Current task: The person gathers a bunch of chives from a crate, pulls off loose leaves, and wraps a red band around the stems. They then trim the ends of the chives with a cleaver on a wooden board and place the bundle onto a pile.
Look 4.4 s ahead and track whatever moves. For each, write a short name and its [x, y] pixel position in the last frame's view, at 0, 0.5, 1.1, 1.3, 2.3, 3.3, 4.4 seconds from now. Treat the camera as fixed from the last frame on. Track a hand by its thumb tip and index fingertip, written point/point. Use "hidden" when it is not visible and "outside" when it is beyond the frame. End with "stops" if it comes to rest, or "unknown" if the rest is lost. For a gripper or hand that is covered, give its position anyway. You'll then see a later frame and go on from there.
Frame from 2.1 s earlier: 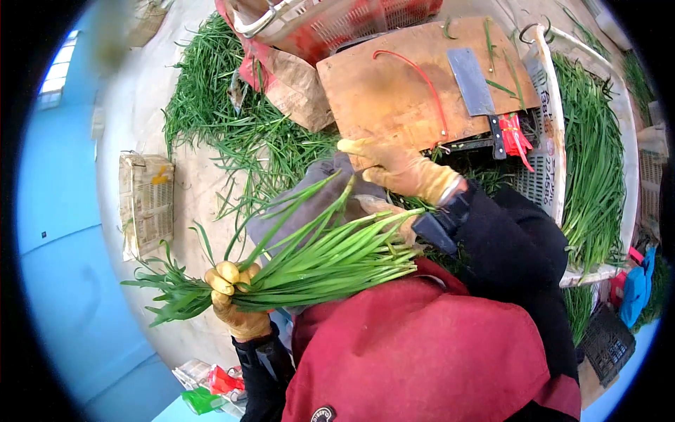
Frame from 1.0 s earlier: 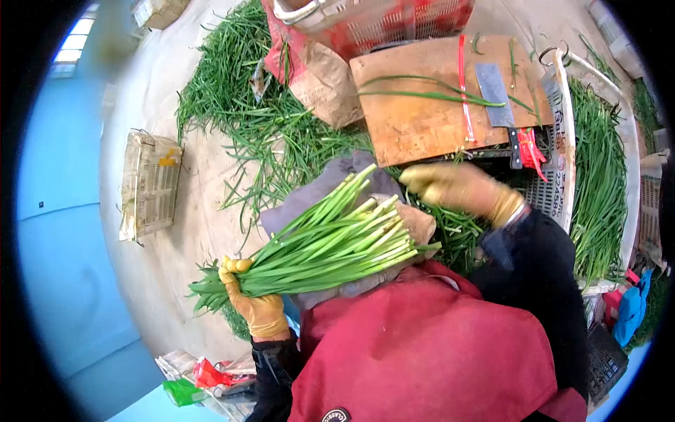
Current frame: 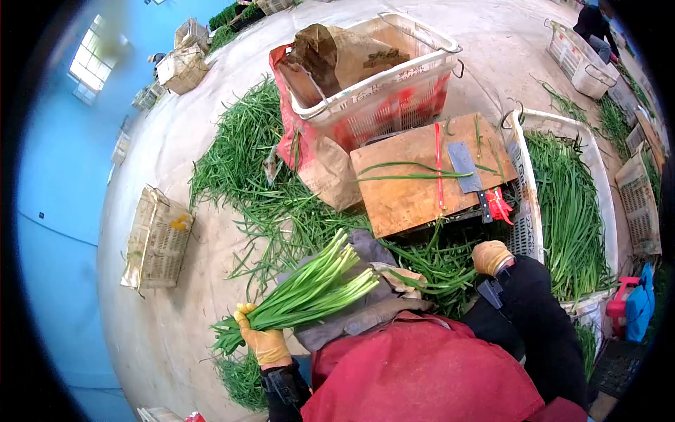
left hand: [236, 314]/[239, 307] [234, 311]/[237, 304] [238, 307]/[241, 300] [239, 309]/[244, 301] [232, 306]/[237, 298] [238, 303]/[242, 293] [240, 300]/[249, 290]
right hand: [478, 264]/[480, 262] [375, 296]/[371, 294] [389, 296]/[381, 284] [426, 267]/[425, 266] [363, 281]/[355, 278] [352, 275]/[343, 270] [389, 282]/[381, 268]

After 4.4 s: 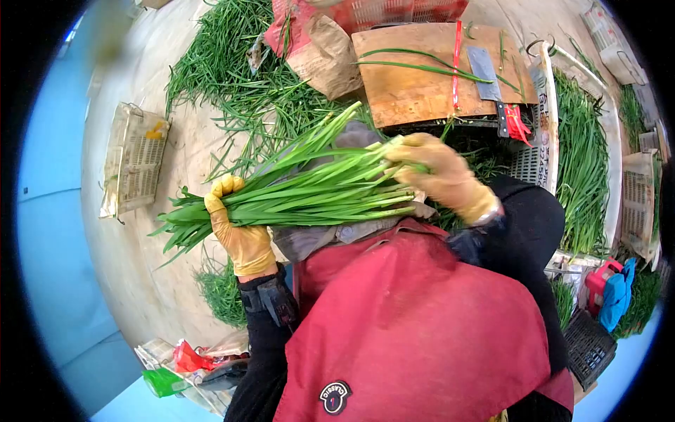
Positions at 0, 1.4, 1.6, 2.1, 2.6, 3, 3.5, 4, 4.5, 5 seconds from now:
left hand: [206, 200]/[218, 186] [202, 207]/[213, 195] [203, 208]/[214, 195] [205, 208]/[217, 196] [219, 205]/[231, 191] [214, 208]/[225, 195] [215, 213]/[226, 202] [215, 214]/[226, 203] stops
right hand: [402, 176]/[392, 156] [434, 171]/[433, 169] [391, 158]/[378, 133] [364, 156]/[360, 143] [397, 151]/[390, 147] [407, 162]/[410, 163] [360, 162]/[367, 166] [393, 156]/[385, 151] [412, 144]/[411, 141] [379, 160]/[380, 167]

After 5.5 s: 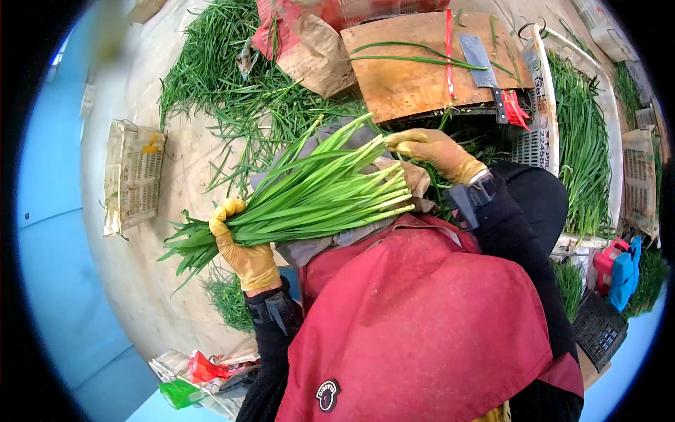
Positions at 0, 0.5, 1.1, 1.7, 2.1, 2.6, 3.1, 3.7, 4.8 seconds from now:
bunch of green chives: [293, 200] [296, 200] [276, 193] [293, 186] [291, 183] [288, 182] [318, 201] [340, 241] [369, 219]
left hand: [211, 224]/[221, 212] [212, 223]/[221, 211] [191, 226]/[194, 210] [204, 218]/[210, 200] [196, 218]/[202, 198] [191, 218]/[199, 200] [292, 293]/[290, 258] [318, 349]/[340, 332] [347, 208]/[389, 190]
right hand: [400, 147]/[389, 142] [442, 148]/[432, 146] [435, 155]/[430, 161] [412, 165]/[407, 164] [399, 166]/[399, 181] [430, 156]/[424, 154] [438, 152]/[370, 155] [387, 121]/[366, 126] [426, 125]/[361, 103]

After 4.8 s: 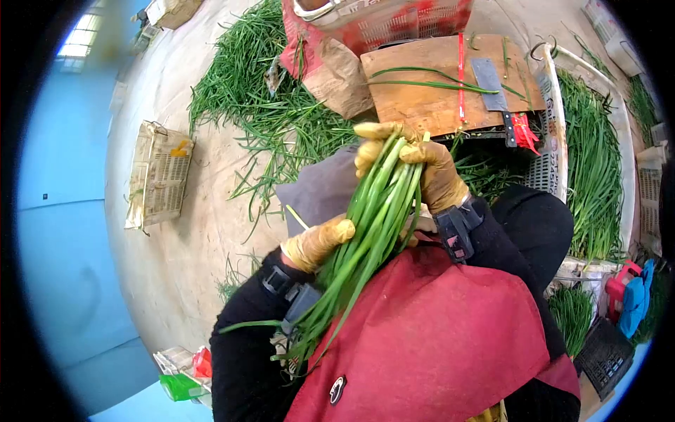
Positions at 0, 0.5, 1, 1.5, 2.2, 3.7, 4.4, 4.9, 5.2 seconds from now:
bunch of green chives: [364, 232] [359, 222] [374, 232] [379, 224] [373, 225] [380, 225] [380, 224] [359, 216] [378, 227]
left hand: [343, 221]/[388, 208] [366, 207]/[376, 192] [363, 205]/[403, 207] [382, 231]/[403, 207] [375, 224]/[398, 205] [381, 235]/[399, 212] [380, 233]/[398, 209] [350, 223]/[380, 190] [360, 233]/[401, 202]
right hand: [414, 152]/[362, 133] [392, 172]/[386, 175] [415, 200]/[390, 161] [420, 185]/[415, 166] [430, 187]/[416, 171] [497, 175]/[489, 161] [464, 154]/[462, 146] [497, 204]/[489, 188] [471, 123]/[437, 113]

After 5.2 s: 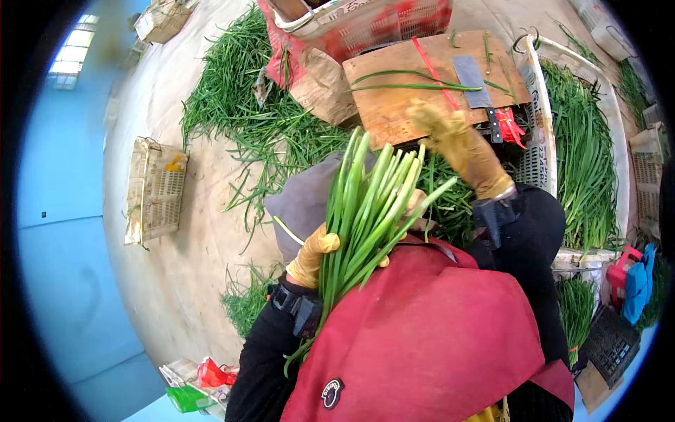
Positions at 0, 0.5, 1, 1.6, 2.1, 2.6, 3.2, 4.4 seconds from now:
bunch of green chives: [356, 232] [358, 220] [365, 220] [376, 232] [371, 249] [368, 262] [372, 261] [516, 171]
left hand: [337, 239]/[380, 206] [344, 228]/[386, 204] [358, 214]/[367, 197] [376, 220]/[393, 228] [372, 215]/[371, 199] [440, 169]/[447, 173] [456, 226]/[463, 179] [337, 162]/[347, 141]
right hand: [444, 124]/[412, 117] [425, 179]/[393, 175] [406, 196]/[379, 169] [408, 195]/[374, 155] [405, 191]/[385, 165] [410, 205]/[391, 186] [426, 200]/[406, 165] [632, 204]/[634, 173]

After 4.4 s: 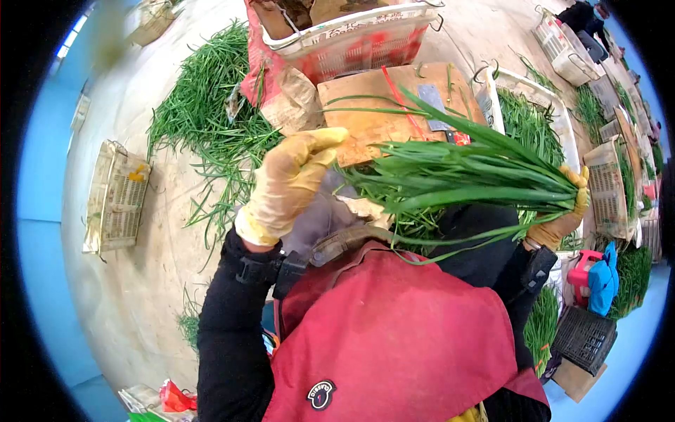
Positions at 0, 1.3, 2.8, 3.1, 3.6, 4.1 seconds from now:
bunch of green chives: [475, 177] [470, 190] [457, 202] [458, 203] [456, 209] [451, 205]
left hand: [332, 156]/[341, 139] [321, 185]/[329, 160] [432, 202]/[428, 208] [431, 218]/[439, 206] [434, 223]/[431, 222] [427, 208]/[429, 205]
right hand: [582, 190]/[581, 167] [566, 197]/[578, 177] [519, 204]/[526, 172] [521, 211]/[530, 181] [517, 211]/[530, 188] [504, 211]/[511, 184]

